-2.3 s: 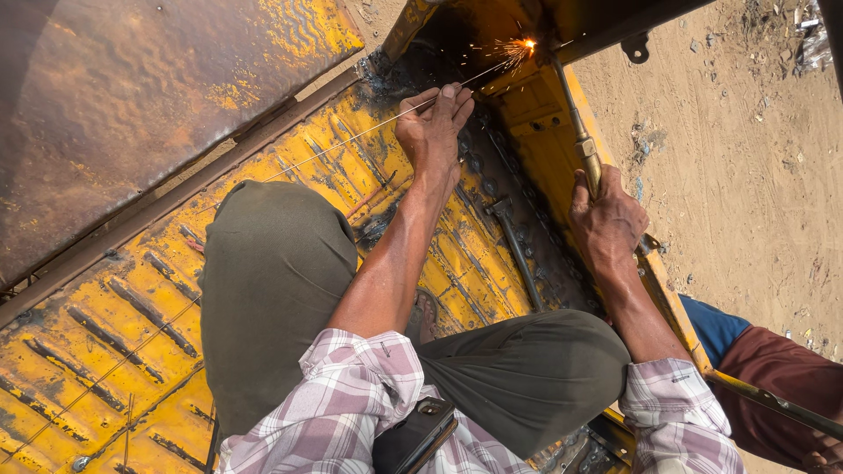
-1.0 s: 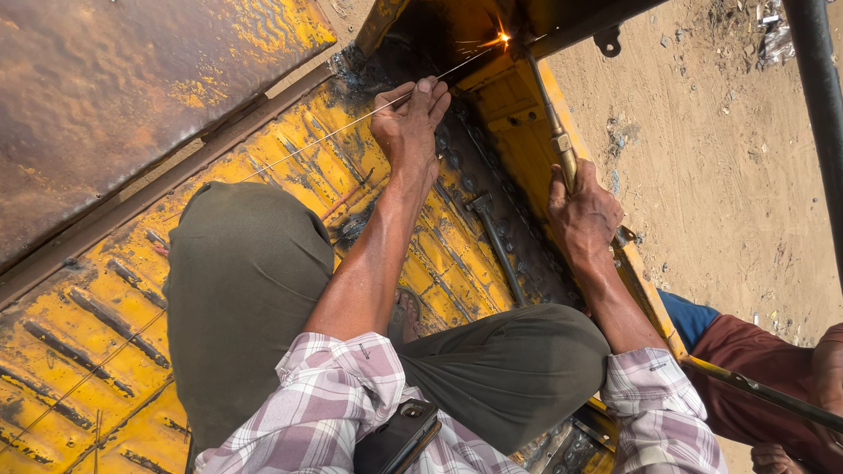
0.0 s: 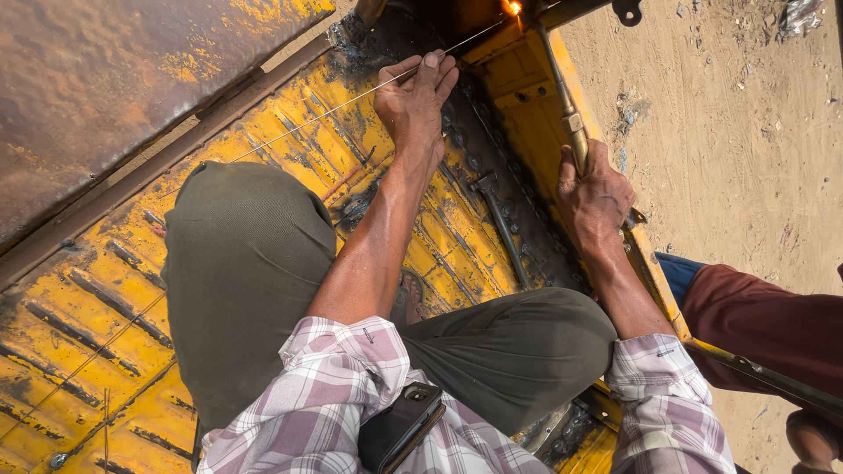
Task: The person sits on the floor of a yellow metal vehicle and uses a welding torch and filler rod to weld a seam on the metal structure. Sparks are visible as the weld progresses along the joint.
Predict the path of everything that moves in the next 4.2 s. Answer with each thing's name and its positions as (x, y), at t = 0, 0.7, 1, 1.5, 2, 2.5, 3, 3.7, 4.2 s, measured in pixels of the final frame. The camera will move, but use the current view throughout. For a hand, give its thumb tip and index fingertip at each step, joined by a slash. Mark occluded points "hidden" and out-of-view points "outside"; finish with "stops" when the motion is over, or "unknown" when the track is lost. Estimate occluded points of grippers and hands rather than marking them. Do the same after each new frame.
brass gas welding torch: (573, 124) (575, 123) (575, 123) (574, 124) (575, 122) (574, 122) (572, 123) (572, 124) (594, 129)
thin metal filler rod: (332, 111) (333, 111) (334, 111) (333, 112) (335, 111) (336, 110) (336, 108) (335, 109) (254, 68)
left hand: (432, 60)/(422, 59) (433, 59)/(422, 60) (432, 60)/(422, 59) (433, 60)/(423, 59) (434, 58)/(424, 57) (434, 58)/(424, 57) (434, 57)/(425, 57) (435, 56)/(425, 57) (451, 34)/(441, 37)

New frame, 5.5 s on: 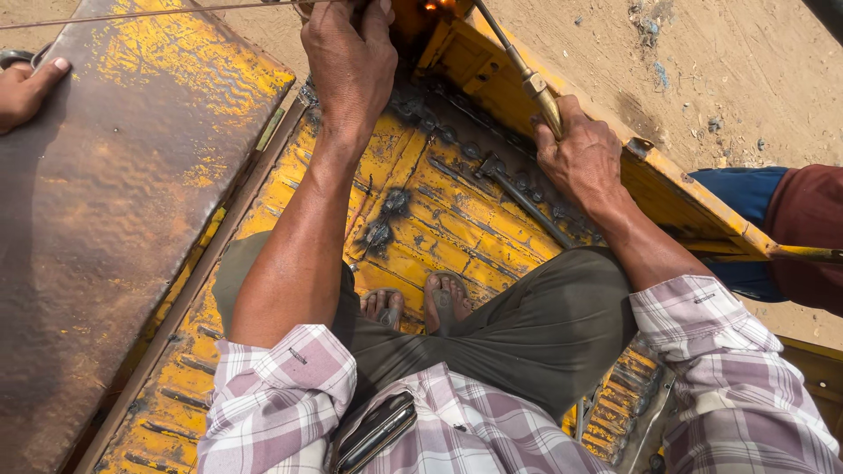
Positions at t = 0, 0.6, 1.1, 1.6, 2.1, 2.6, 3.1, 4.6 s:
thin metal filler rod: (198, 9) (185, 40) (193, 50) (172, 37) (176, 32) (180, 30) (193, 25) (165, 28)
left hand: outside (376, 0)/outside outside outside outside (380, 1)/outside (379, 0)/outside (374, 2)/(380, 14)

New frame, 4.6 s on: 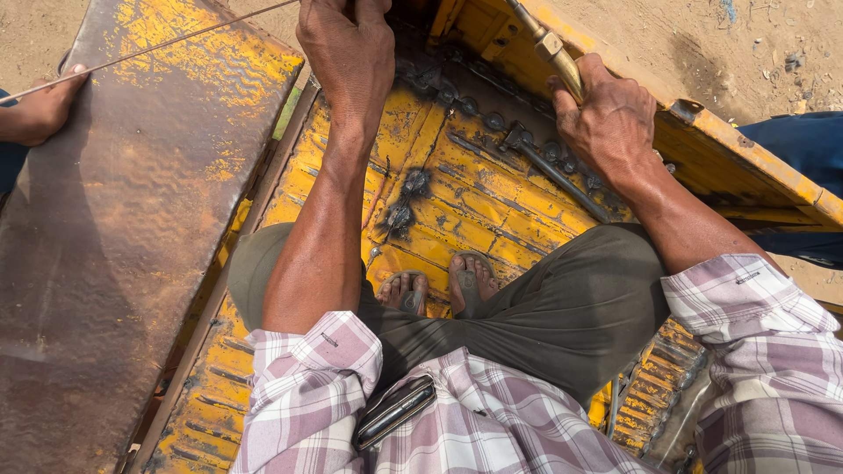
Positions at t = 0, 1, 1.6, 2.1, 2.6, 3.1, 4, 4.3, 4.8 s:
thin metal filler rod: (171, 42) (182, 40) (199, 44) (199, 46) (202, 50) (201, 56) (197, 51) (195, 53) (200, 61)

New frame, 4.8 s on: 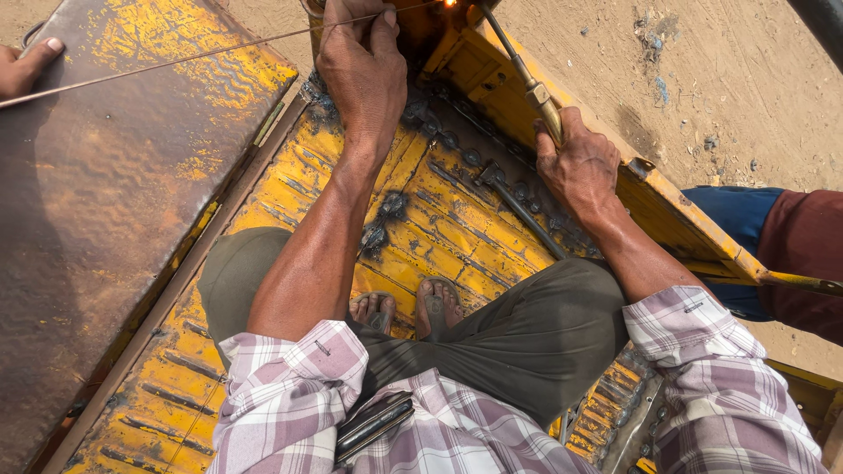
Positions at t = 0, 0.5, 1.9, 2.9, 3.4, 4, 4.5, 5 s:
thin metal filler rod: (217, 51) (218, 51) (221, 53) (216, 61) (217, 62) (219, 68) (222, 67) (222, 74)

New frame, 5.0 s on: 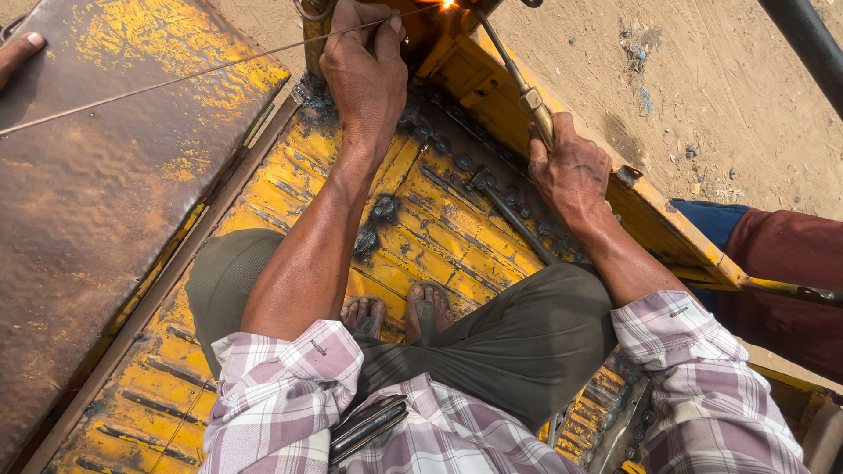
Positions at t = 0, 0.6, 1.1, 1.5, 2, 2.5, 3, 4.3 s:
thin metal filler rod: (217, 68) (220, 71) (223, 71) (223, 78) (226, 85) (225, 68) (224, 71) (226, 76)
left hand: (392, 20)/(390, 15) (392, 18)/(393, 17) (393, 19)/(392, 18) (396, 22)/(397, 20) (394, 24)/(397, 14) (388, 23)/(393, 44) (391, 20)/(395, 40) (392, 25)/(397, 23)

